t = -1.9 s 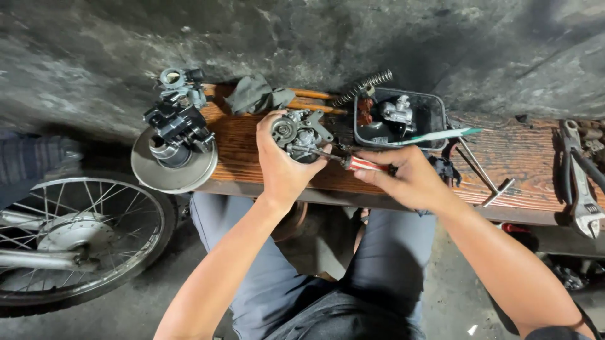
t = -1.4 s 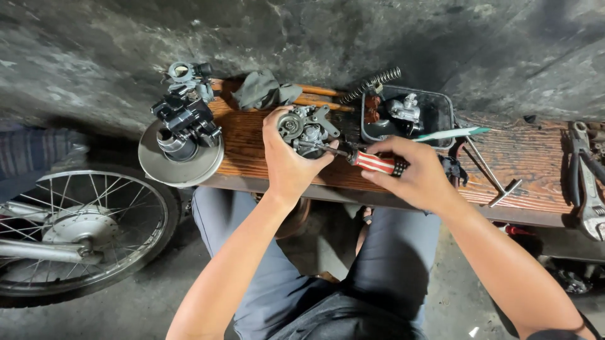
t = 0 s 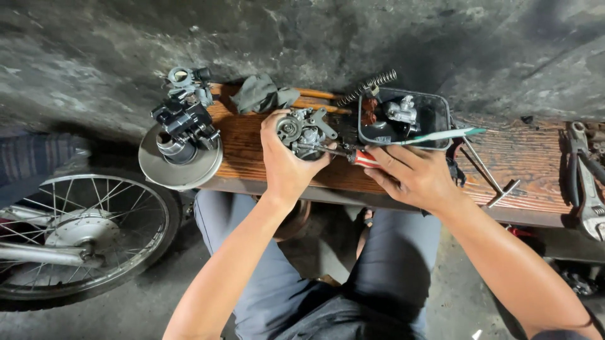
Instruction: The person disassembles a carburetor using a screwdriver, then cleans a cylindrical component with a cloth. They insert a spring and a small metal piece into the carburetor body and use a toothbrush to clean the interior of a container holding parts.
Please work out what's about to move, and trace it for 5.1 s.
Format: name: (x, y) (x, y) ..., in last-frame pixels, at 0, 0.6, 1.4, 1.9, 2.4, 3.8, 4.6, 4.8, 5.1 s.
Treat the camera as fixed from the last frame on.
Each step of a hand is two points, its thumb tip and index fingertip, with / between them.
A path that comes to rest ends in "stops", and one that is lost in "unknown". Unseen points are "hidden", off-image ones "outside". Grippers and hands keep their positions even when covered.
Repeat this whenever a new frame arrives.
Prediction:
right hand: (371, 168)/(371, 150) (372, 152)/(368, 171) (364, 167)/(361, 155) (364, 160)/(364, 171) (361, 169)/(359, 151) (360, 159)/(353, 156) (358, 161)/(353, 171) (360, 157)/(354, 145) (356, 161)/(355, 145)

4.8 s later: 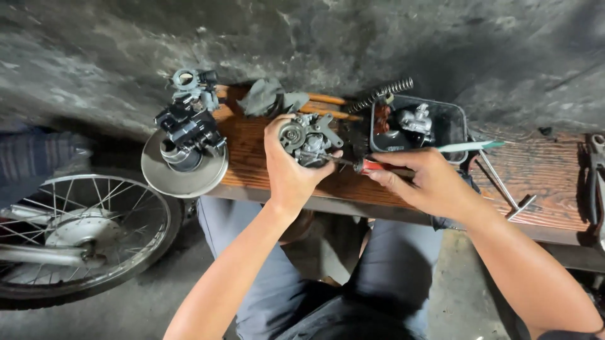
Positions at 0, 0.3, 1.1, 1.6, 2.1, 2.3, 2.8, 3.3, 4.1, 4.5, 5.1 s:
silver carburetor body: (309, 138) (308, 138) (306, 141) (303, 141) (299, 144) (299, 145) (298, 145) (301, 144) (311, 148) (329, 156) (330, 160)
stars-and-stripes screwdriver: (374, 168) (372, 169) (392, 168) (382, 179) (381, 180) (378, 180) (377, 180) (378, 179) (385, 174) (389, 174) (400, 169)
left hand: (336, 158)/(291, 122) (332, 157)/(289, 123) (334, 154)/(287, 116) (315, 147)/(287, 118) (266, 142)/(274, 125) (265, 140)/(276, 124) (266, 138)/(277, 123) (282, 138)/(283, 122) (299, 152)/(293, 132) (350, 176)/(313, 140) (337, 186)/(310, 134)
right hand: (375, 173)/(368, 159) (370, 176)/(370, 159) (385, 174)/(392, 159) (373, 179)/(380, 169) (373, 182)/(381, 171) (371, 183)/(378, 172) (371, 183)/(378, 172) (370, 182)/(380, 171) (381, 175)/(383, 167) (385, 170)/(388, 163) (400, 172)/(403, 155)

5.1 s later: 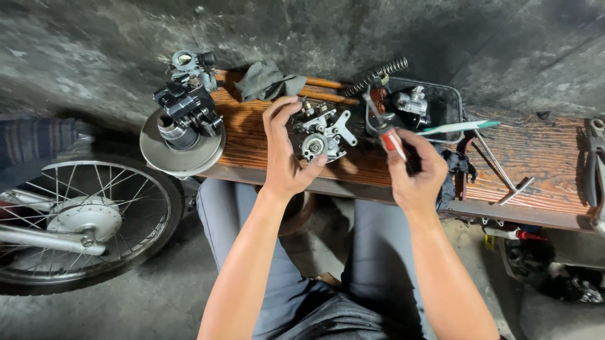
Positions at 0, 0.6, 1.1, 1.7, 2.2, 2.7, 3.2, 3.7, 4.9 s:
silver carburetor body: (320, 131) (320, 126) (298, 128) (286, 130) (293, 125) (293, 122) (311, 111) (321, 102) (322, 109)
stars-and-stripes screwdriver: (391, 143) (412, 159) (425, 163) stops
black cylindrical carburetor slide with diaphragm: (348, 117) (348, 117) (348, 117) (327, 112) (343, 84) (360, 116) (366, 131) (365, 130) (353, 129)
left hand: (327, 156)/(301, 105) (321, 134)/(310, 112) (284, 131)/(279, 118) (279, 133)/(273, 119) (289, 126)/(283, 110) (309, 149)/(285, 108) (324, 99)/(299, 77) (335, 79)/(323, 61) (333, 115)/(341, 109)
right hand: (393, 150)/(396, 133) (421, 167)/(414, 155) (353, 134)/(348, 123) (330, 124)/(325, 105) (346, 107)/(359, 88) (353, 138)/(360, 120) (351, 146)/(367, 131) (351, 142)/(367, 127) (347, 148)/(356, 133)

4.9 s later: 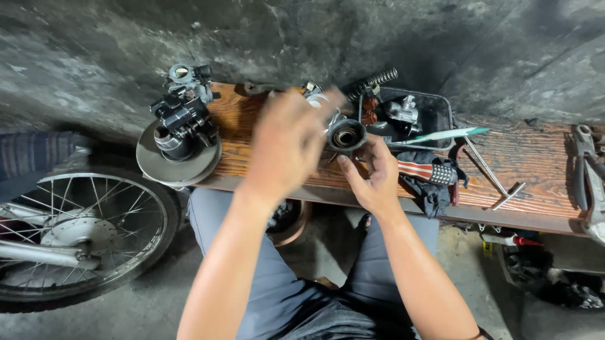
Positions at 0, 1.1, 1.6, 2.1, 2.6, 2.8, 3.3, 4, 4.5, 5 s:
black cylindrical carburetor slide with diaphragm: (347, 137) (351, 159) (351, 163) (333, 163) (339, 162) (356, 158) (336, 172) (320, 172) (337, 183) (341, 182)
gray cloth: hidden (278, 160) (274, 169) (286, 162) (285, 170) (302, 171) (283, 181) (360, 182) (351, 189) (363, 188)
left hand: (326, 122)/(333, 117) (340, 165)/(345, 147) (353, 170)/(336, 158) (330, 163)/(336, 145) (319, 156)/(324, 135) (308, 160)/(287, 139) (331, 173)/(331, 151) (311, 173)/(311, 141) (334, 180)/(352, 159) (328, 175)/(339, 151)
right hand: (341, 155)/(350, 140) (352, 161)/(353, 148) (361, 153)/(353, 150) (344, 181)/(355, 151) (340, 169)/(343, 150) (364, 163)/(363, 145) (329, 202)/(372, 147) (381, 173)/(384, 161) (358, 177)/(357, 169) (352, 167)/(353, 180)

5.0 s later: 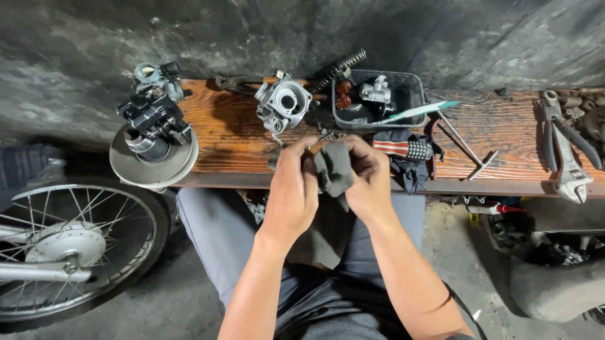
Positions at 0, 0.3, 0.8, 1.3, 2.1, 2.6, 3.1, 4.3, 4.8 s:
black cylindrical carburetor slide with diaphragm: (316, 166) (312, 164) (301, 161) (298, 163) (339, 158) (350, 165) (341, 158) (338, 163) (329, 163)
gray cloth: (335, 168) (349, 158) (351, 153) (341, 157) (319, 161) (316, 168) (296, 167) (316, 189) (315, 187)
left hand: (303, 160)/(312, 135) (330, 173)/(309, 143) (323, 182)/(294, 161) (318, 171)/(284, 154) (335, 180)/(295, 130) (311, 170)/(306, 157) (271, 179)/(266, 175) (343, 179)/(318, 149) (334, 169)/(320, 143)
right hand: (326, 150)/(328, 163) (337, 136)/(335, 160) (365, 138)/(369, 143) (353, 146)/(359, 139) (352, 143)/(341, 125) (358, 140)/(333, 132) (348, 142)/(332, 129) (364, 151)/(358, 141) (346, 167)/(341, 139)

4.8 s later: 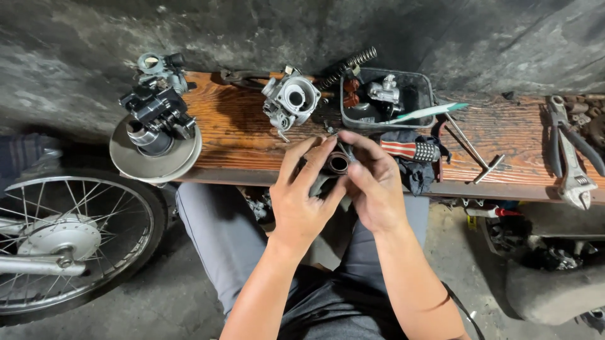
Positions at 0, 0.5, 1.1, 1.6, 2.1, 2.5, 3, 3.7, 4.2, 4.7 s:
black cylindrical carburetor slide with diaphragm: (338, 161) (341, 163) (345, 163) (360, 162) (351, 167) (350, 162) (355, 151) (356, 158) (363, 151) (348, 145)
gray cloth: (323, 185) (332, 186) (346, 206) (332, 215) (337, 212) (326, 205) (325, 160) (328, 159) (314, 162) (320, 160)
left hand: (344, 168)/(332, 140) (352, 175)/(335, 138) (357, 173)/(344, 145) (363, 186)/(346, 157) (334, 159)/(337, 166) (319, 152)/(319, 153) (342, 170)/(322, 140) (342, 171)/(344, 161) (317, 169)/(308, 160) (334, 160)/(325, 145)
right hand: (355, 166)/(350, 138) (360, 154)/(354, 138) (361, 155)/(355, 141) (372, 147)/(366, 154) (368, 166)/(350, 158) (366, 163)/(358, 155) (354, 165)/(362, 147) (342, 175)/(359, 144) (357, 165)/(374, 153) (345, 156)/(339, 148)

